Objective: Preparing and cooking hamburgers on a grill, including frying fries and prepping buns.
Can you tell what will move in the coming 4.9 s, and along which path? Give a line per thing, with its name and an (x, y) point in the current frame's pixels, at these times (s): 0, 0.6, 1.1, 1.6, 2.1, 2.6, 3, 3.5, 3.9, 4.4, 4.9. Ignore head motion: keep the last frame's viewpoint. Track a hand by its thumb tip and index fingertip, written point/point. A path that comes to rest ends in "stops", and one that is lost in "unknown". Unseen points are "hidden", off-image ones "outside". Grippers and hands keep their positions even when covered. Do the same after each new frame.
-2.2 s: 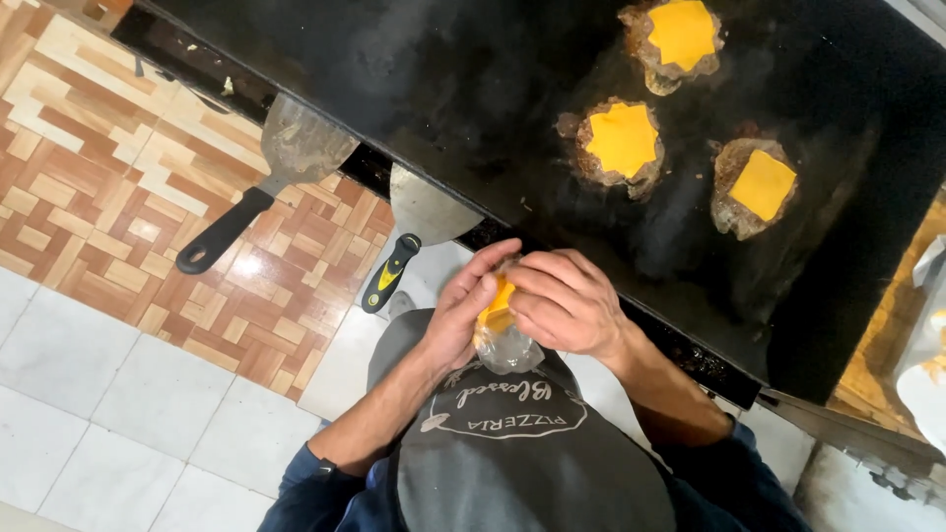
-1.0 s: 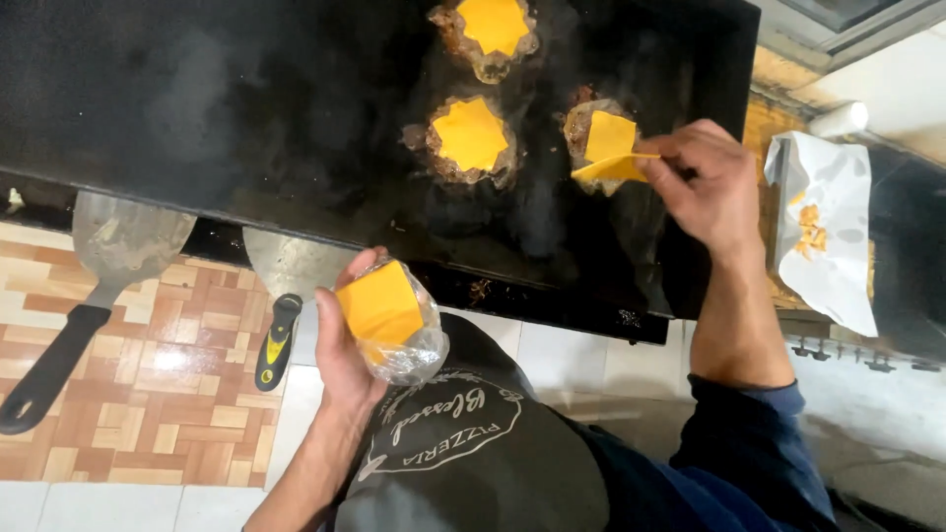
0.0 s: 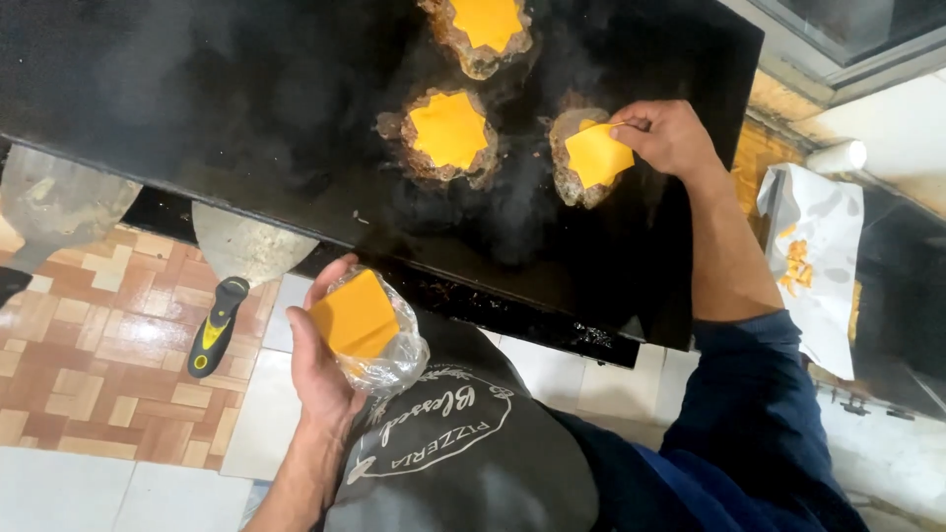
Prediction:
plastic-wrapped stack of cheese slices: (364, 325) (325, 387) outside outside outside outside outside outside outside outside (36, 78)
yellow cheese slice: (597, 154) (534, 161) hidden hidden hidden hidden hidden hidden hidden hidden hidden
yellow cheese slice: hidden hidden hidden hidden outside outside outside outside outside outside (100, 108)
left hand: (282, 308)/(341, 264) (228, 392)/(291, 324) outside outside outside outside outside outside outside outside outside
right hand: (615, 132)/(615, 123) (538, 148)/(547, 139) outside outside outside outside outside outside outside outside (58, 71)/(93, 92)

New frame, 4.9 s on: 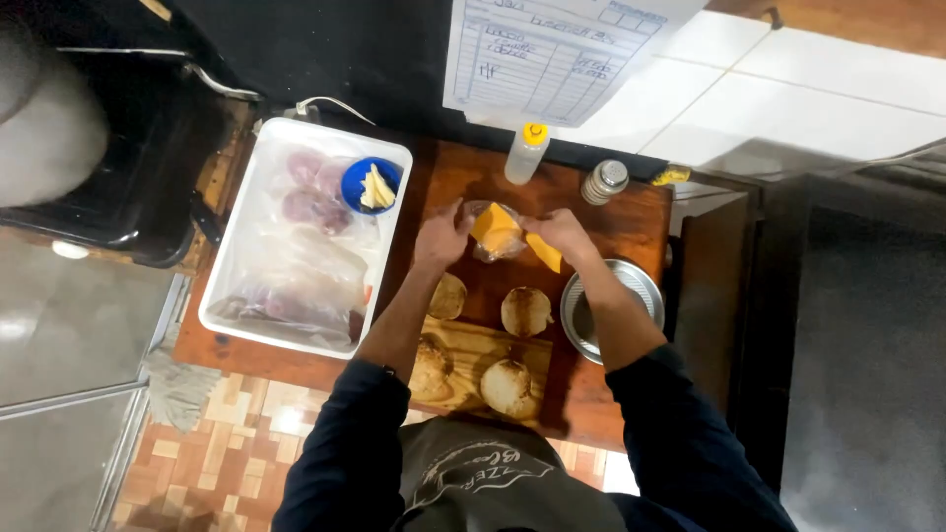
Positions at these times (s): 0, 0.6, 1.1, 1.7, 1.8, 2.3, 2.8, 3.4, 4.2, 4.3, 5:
plastic-wrapped stack of cheese slices: (494, 231) (476, 195) (476, 198) (483, 191) (481, 195) (473, 182) (474, 168) (503, 230) (515, 217) (513, 219) (477, 227)
yellow cheese slice: (544, 251) (522, 247) (537, 238) (521, 222) (509, 211) (496, 219) (513, 231) (569, 279) (531, 304) (525, 308) (534, 273)
left hand: (470, 219)/(462, 202) (470, 231)/(470, 218) (459, 197)/(459, 192) (454, 190)/(456, 192) (453, 191)/(454, 193) (472, 210)/(457, 201) (435, 182)/(477, 201) (493, 186)/(501, 192) (468, 218)/(496, 226) (497, 219)/(498, 202) (471, 220)/(472, 206)
right hand: (518, 223)/(529, 233) (497, 228)/(493, 208) (512, 220)/(514, 213) (503, 191)/(520, 192) (501, 188)/(520, 189) (488, 191)/(487, 193) (509, 190)/(502, 191) (542, 241)/(532, 231) (502, 257)/(513, 248) (507, 276)/(505, 255) (528, 247)/(532, 243)

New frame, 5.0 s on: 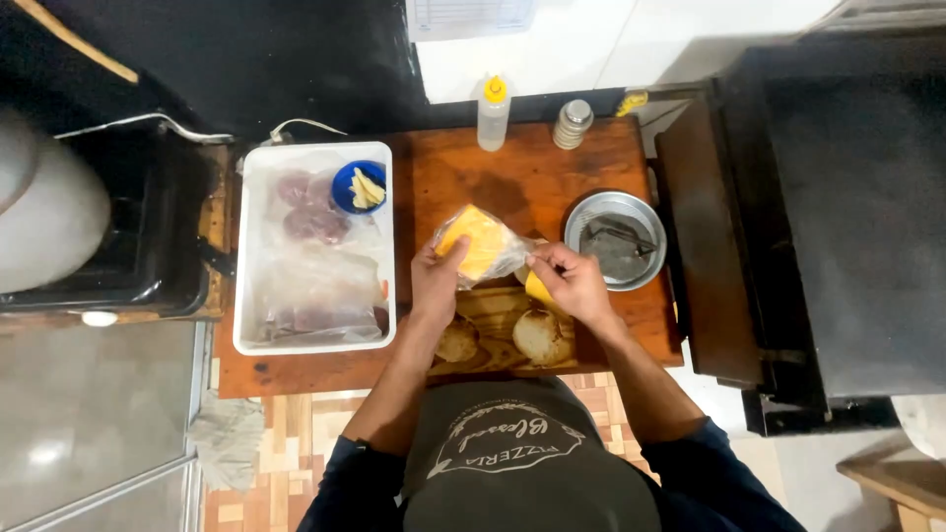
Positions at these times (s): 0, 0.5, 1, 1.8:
plastic-wrapped stack of cheese slices: (477, 244) (490, 250) (447, 208) (473, 195)
yellow cheese slice: (538, 287) (530, 308) (539, 300) (477, 301)
left hand: (469, 241)/(469, 227) (472, 242)/(478, 229) (442, 207)/(441, 199) (469, 302)/(480, 302)
right hand: (530, 261)/(533, 257) (506, 270)/(498, 267) (527, 262)/(523, 249) (485, 304)/(484, 271)

